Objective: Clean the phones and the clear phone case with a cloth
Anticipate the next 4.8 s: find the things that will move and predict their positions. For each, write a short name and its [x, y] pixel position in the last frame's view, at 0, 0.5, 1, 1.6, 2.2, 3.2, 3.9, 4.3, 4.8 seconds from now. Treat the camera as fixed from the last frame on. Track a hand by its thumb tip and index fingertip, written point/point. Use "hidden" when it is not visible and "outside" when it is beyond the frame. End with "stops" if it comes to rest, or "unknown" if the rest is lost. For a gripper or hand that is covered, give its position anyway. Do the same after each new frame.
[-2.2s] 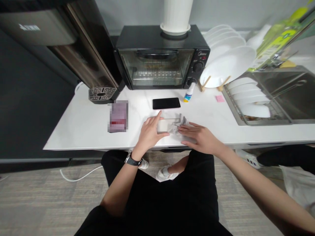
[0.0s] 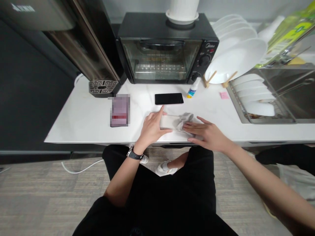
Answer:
white cloth: [185, 122] [173, 118] [167, 120] [171, 121] [185, 121] [169, 117] [169, 117] [186, 121] [176, 118]
right hand: [194, 141]/[186, 128] [183, 133]/[176, 121] [170, 138]/[163, 126] [180, 143]/[173, 128] [193, 139]/[186, 124] [170, 137]/[164, 123] [170, 136]/[163, 123] [192, 135]/[185, 125] [186, 131]/[179, 120]

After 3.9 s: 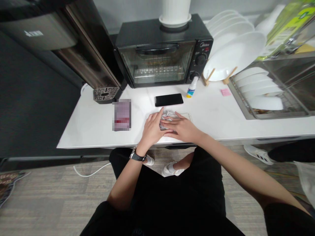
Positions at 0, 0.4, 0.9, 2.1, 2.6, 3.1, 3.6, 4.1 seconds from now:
white cloth: [167, 119] [185, 121] [175, 119] [170, 119] [171, 120] [183, 120] [180, 118] [169, 119]
right hand: [169, 137]/[163, 124] [192, 135]/[184, 125] [185, 131]/[178, 121] [172, 135]/[165, 123] [177, 142]/[171, 128] [190, 141]/[184, 126] [189, 134]/[182, 121] [172, 135]/[165, 122]

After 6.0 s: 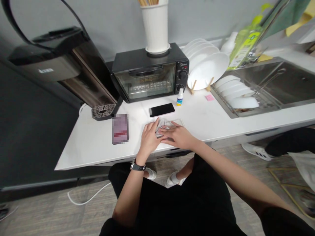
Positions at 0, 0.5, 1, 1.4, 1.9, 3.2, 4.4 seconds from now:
white cloth: [163, 128] [179, 129] [177, 125] [163, 126] [164, 129] [163, 128] [174, 127]
right hand: [166, 143]/[160, 132] [182, 146]/[176, 133] [181, 136]/[175, 127] [165, 138]/[159, 130] [168, 143]/[161, 134] [169, 145]/[162, 135] [181, 142]/[174, 133]

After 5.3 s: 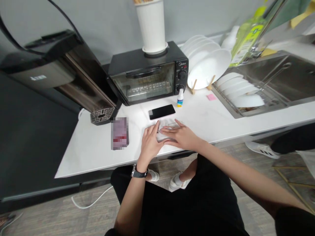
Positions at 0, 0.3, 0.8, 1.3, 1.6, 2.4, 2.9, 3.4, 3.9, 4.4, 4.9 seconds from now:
white cloth: [165, 129] [177, 131] [178, 127] [169, 128] [162, 133] [164, 128] [163, 132] [162, 133] [172, 131] [180, 128] [176, 126]
right hand: [168, 144]/[162, 132] [183, 149]/[176, 136] [186, 140]/[178, 131] [178, 139]/[170, 130] [169, 152]/[161, 140] [169, 142]/[162, 132] [167, 149]/[160, 138] [167, 150]/[161, 139] [179, 148]/[172, 136] [186, 141]/[179, 132] [182, 140]/[175, 131]

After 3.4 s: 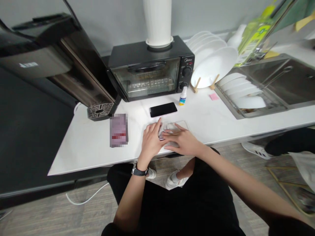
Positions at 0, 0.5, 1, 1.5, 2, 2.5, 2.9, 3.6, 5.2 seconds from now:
white cloth: [166, 132] [176, 130] [184, 127] [180, 125] [171, 127] [167, 129] [182, 131] [169, 132] [185, 129]
right hand: [171, 150]/[164, 138] [183, 148]/[176, 135] [190, 141]/[183, 131] [186, 139]/[179, 130] [179, 139]/[172, 129] [171, 146]/[163, 134] [189, 149]/[180, 136] [176, 152]/[168, 139] [193, 140]/[184, 133]

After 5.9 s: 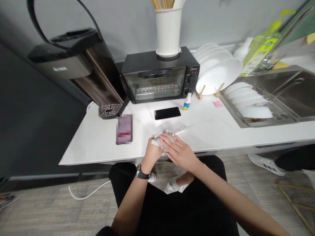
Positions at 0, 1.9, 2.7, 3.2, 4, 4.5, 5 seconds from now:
white cloth: [162, 138] [166, 135] [172, 129] [164, 137] [177, 131] [170, 135] [166, 137]
right hand: [173, 150]/[164, 138] [168, 156]/[167, 137] [170, 155]/[170, 135] [167, 161]/[166, 139] [172, 153]/[175, 131] [169, 157]/[168, 137] [170, 155]/[167, 138]

